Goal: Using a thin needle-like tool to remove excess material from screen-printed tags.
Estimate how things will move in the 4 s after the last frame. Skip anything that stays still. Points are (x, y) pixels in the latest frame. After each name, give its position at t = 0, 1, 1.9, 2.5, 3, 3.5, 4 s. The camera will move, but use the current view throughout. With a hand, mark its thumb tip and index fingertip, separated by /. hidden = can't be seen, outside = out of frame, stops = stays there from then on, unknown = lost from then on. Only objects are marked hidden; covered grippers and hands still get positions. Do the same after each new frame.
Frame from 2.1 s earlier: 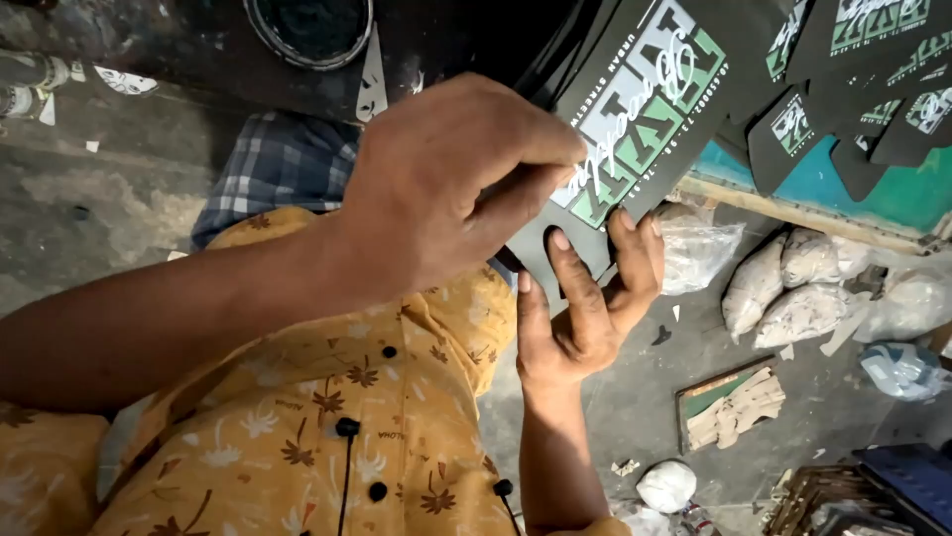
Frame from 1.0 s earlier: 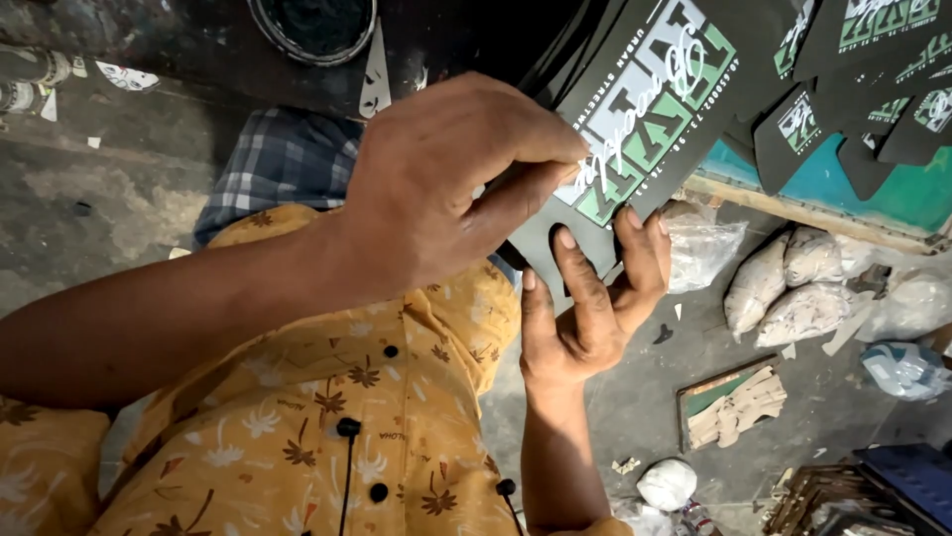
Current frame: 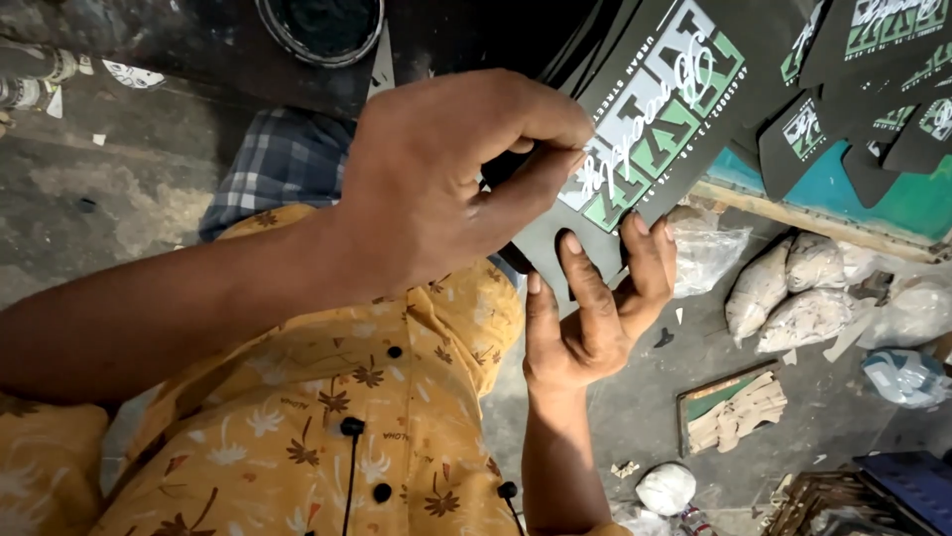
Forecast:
thin needle tool: (586, 150) (591, 145) (589, 140) (589, 137) (594, 164) (588, 175) (587, 179)
left hand: (581, 156)/(574, 136) (568, 149)/(563, 140) (580, 146)/(573, 133) (582, 138)/(571, 130) (568, 166)/(571, 159) (566, 171)/(573, 164) (570, 174)/(571, 171)

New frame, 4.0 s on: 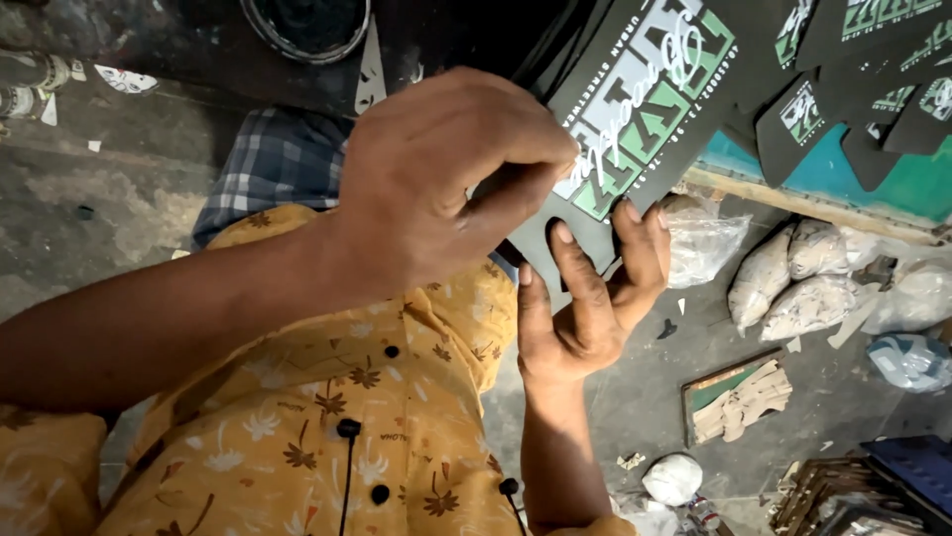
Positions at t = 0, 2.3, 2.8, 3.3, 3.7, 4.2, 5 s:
thin needle tool: (574, 164) hidden (720, 149) (667, 183) (683, 206) (626, 196) (480, 116)
dark tag with green and white print: (643, 110) hidden (737, 139) (701, 121) (732, 131) (725, 136) (728, 118)
right hand: (522, 261)/(552, 238) (602, 124)/(632, 78) (642, 281)/(714, 221) (589, 302)/(670, 236) (611, 329)/(705, 253) (757, 288)/(786, 239) (819, 228)/(843, 175)

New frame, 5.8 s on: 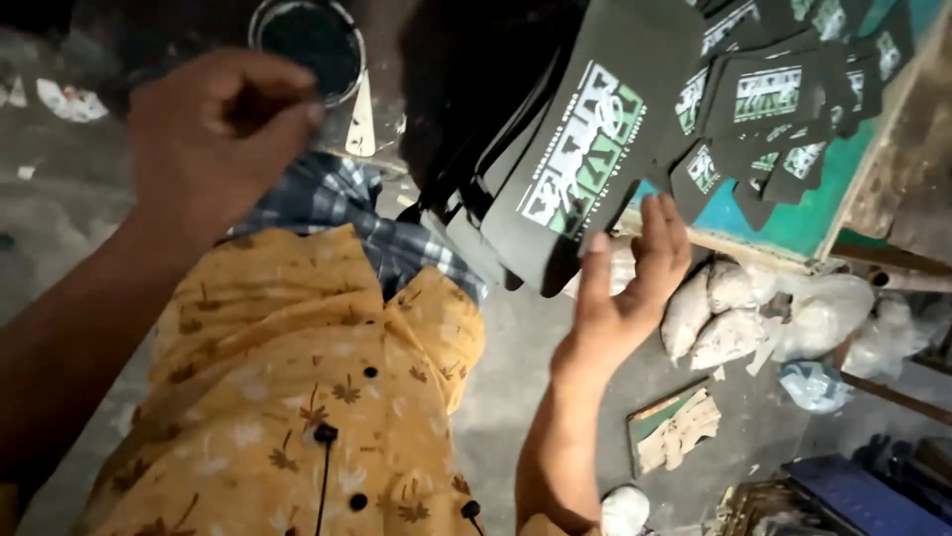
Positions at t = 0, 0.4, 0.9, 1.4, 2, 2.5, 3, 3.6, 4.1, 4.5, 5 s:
thin needle tool: (326, 103) (305, 45) (321, 45) (411, 79) (602, 129) (592, 136) (601, 132) (653, 137) (647, 140) (572, 155) (552, 151)
dark tag with green and white print: (589, 152) (601, 154) (596, 153) (574, 172) (567, 188) (567, 188) (570, 188) (569, 193) (567, 195) (571, 184) (571, 172)
left hand: (300, 116)/(291, 85) (296, 48)/(291, 39) (313, 54)/(309, 43) (394, 74)/(380, 57) (584, 129)/(587, 116) (578, 136)/(578, 124) (581, 134)/(580, 124) (625, 128)/(632, 127) (620, 133)/(627, 132) (560, 159)/(558, 147) (540, 154)/(534, 146)
right hand: (608, 241)/(659, 205) (568, 237)/(627, 212) (565, 240)/(632, 204) (528, 284)/(593, 228) (495, 343)/(571, 244) (495, 343)/(571, 247) (497, 344)/(576, 248) (493, 346)/(570, 250) (494, 348)/(568, 251) (496, 340)/(574, 242) (499, 327)/(573, 229)

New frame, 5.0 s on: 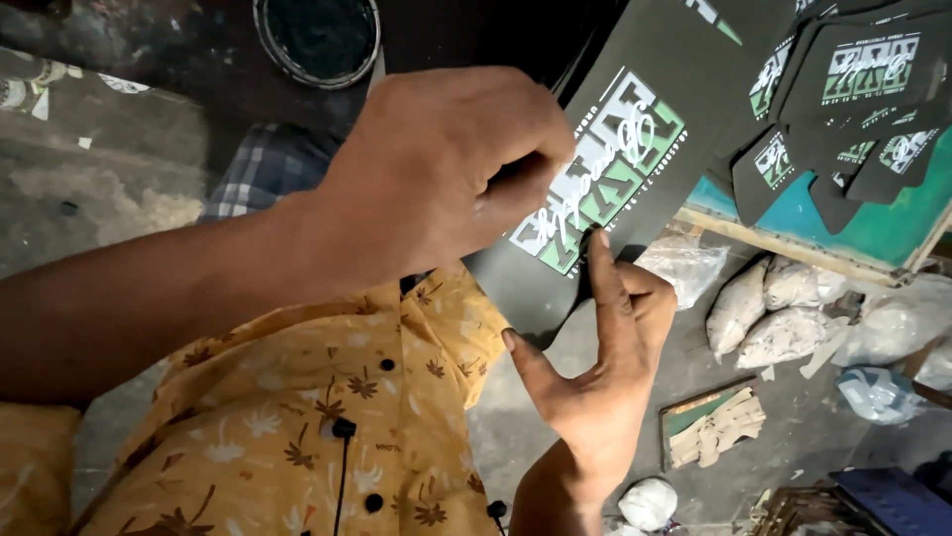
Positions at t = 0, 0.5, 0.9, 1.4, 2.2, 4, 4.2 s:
thin needle tool: (571, 161) (568, 164) (519, 86) (321, 7) (390, 50) hidden (308, 53)
left hand: (557, 163)/(548, 155) (555, 168)/(542, 161) (485, 76)/(477, 76) (308, 15)/outside (377, 51)/(371, 41) (292, 35)/(284, 34) (292, 65)/(288, 54)

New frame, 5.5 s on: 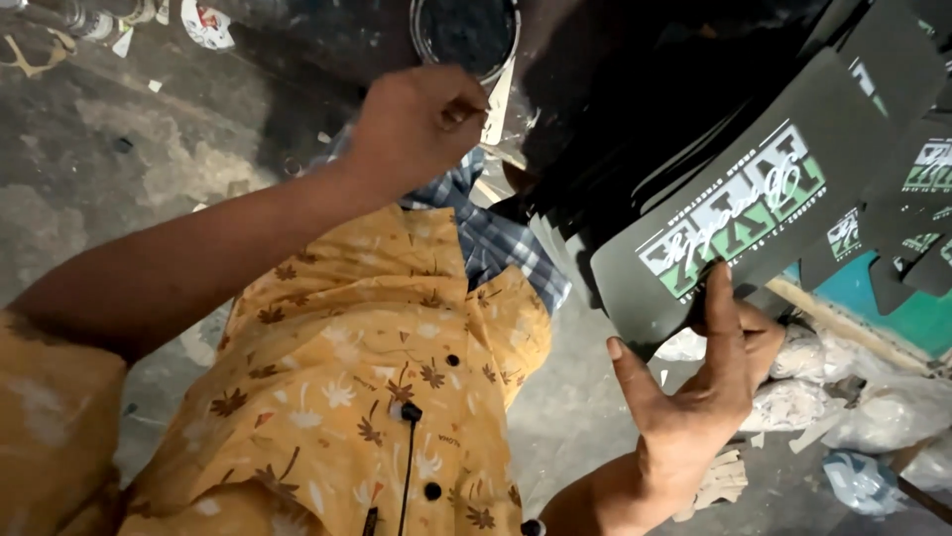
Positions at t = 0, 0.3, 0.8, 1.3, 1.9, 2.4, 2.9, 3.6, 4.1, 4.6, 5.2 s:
thin needle tool: (488, 112) (479, 112) (479, 112) (481, 108) (741, 218) (748, 205) (742, 210) (746, 209) (741, 205) (751, 203) (704, 256)
left hand: (480, 117)/(477, 102) (475, 116)/(470, 106) (475, 116)/(468, 107) (477, 112)/(467, 106) (726, 205)/(704, 206) (726, 189)/(715, 196) (720, 191)/(713, 200) (720, 194)/(707, 202) (710, 197)/(704, 199) (719, 183)/(706, 196) (691, 253)/(685, 251)

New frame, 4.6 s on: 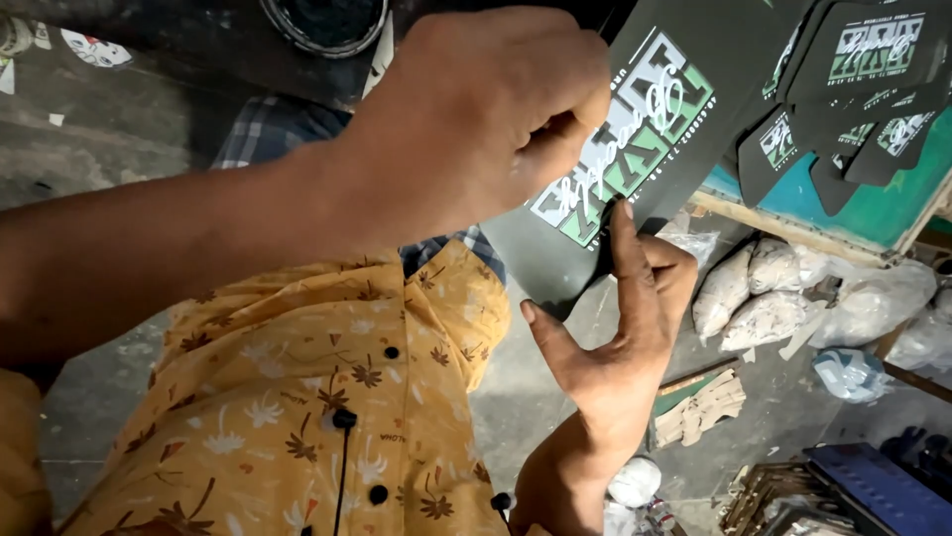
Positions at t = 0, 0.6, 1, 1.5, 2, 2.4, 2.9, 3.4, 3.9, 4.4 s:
thin needle tool: (602, 125) (564, 194) (563, 190) (557, 199) (557, 196) (550, 198) (365, 78) (362, 84) (361, 84) (379, 99)
left hand: (570, 111)/(549, 128) (555, 194)/(536, 192) (545, 182)/(536, 181) (539, 183)/(531, 191) (541, 183)/(532, 188) (546, 176)/(520, 183) (364, 81)/(354, 65) (364, 85)/(350, 77) (357, 86)/(347, 77) (379, 100)/(360, 89)

